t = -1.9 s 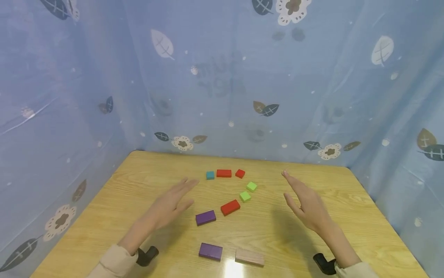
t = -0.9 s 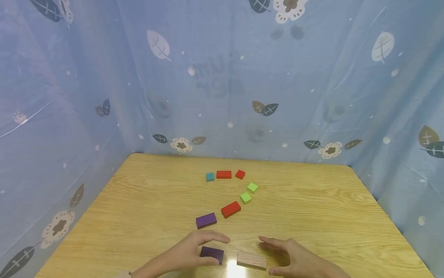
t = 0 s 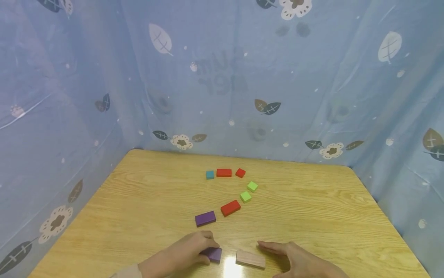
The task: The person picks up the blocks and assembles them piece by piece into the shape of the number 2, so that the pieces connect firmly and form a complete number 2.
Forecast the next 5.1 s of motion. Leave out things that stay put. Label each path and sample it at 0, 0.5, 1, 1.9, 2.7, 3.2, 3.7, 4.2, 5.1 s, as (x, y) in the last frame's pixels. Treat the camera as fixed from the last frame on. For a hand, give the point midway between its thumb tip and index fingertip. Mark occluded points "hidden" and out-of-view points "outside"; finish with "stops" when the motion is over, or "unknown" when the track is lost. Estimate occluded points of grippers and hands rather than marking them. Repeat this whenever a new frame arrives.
plain wooden rectangular block: (250, 259) (250, 259) (250, 259) (250, 258) (251, 255) (246, 254) (243, 255) (240, 255) (237, 257)

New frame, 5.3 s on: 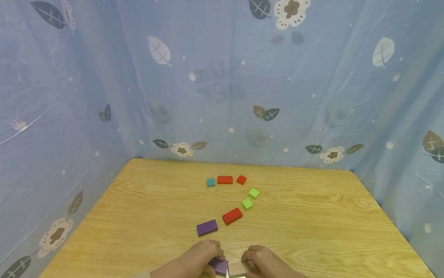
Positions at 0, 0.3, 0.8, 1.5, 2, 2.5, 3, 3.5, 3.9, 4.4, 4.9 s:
left hand: (222, 274) (223, 273) (223, 273) (220, 272) (221, 273) (224, 269) (212, 225) (204, 208) (204, 215) (208, 223) (214, 229)
right hand: (246, 271) (239, 272) (230, 272) (225, 272) (223, 275) (226, 272) (223, 275) (225, 272) (228, 270) stops

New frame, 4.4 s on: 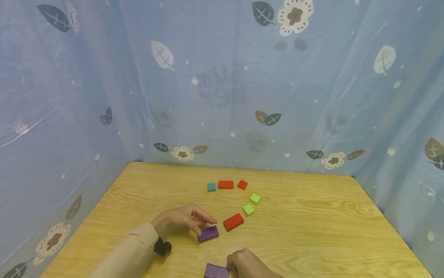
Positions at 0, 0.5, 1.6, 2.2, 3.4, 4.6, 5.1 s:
purple rectangular block: (208, 234) (209, 233) (207, 242) (212, 240) (226, 248) (231, 254) (231, 254)
left hand: (209, 229) (215, 235) (209, 243) (213, 241) (226, 249) (232, 256) (232, 258)

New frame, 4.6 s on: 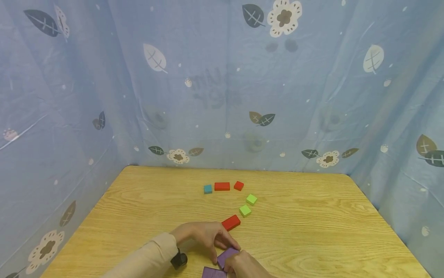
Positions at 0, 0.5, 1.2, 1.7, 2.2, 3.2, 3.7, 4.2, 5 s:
left hand: (229, 258) (229, 260) (230, 261) (227, 261) (223, 276) stops
right hand: outside outside outside outside outside outside outside outside (234, 253)

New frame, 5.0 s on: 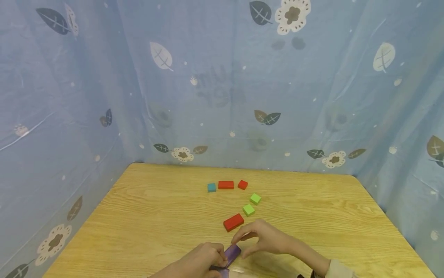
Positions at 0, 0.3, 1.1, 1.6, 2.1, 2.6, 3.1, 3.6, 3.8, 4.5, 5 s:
red rectangular block: (234, 222) (234, 222) (234, 222) (233, 222) (233, 223) (234, 222) (237, 230) (246, 240) (251, 241) (249, 243) (247, 241)
right hand: (238, 252) (245, 225) (237, 218) (233, 219) (233, 225) (235, 224) (238, 232) (248, 243) (252, 244) (249, 246) (246, 244)

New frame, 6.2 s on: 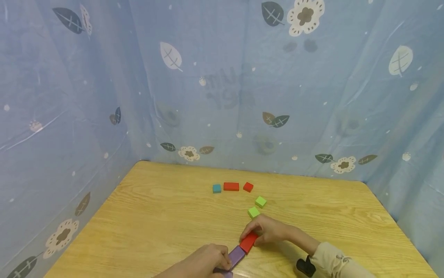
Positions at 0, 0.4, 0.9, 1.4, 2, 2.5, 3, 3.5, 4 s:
right hand: (249, 245) (249, 243) (248, 242) (247, 241) (247, 241) (257, 206) (263, 205) (260, 208) (256, 214)

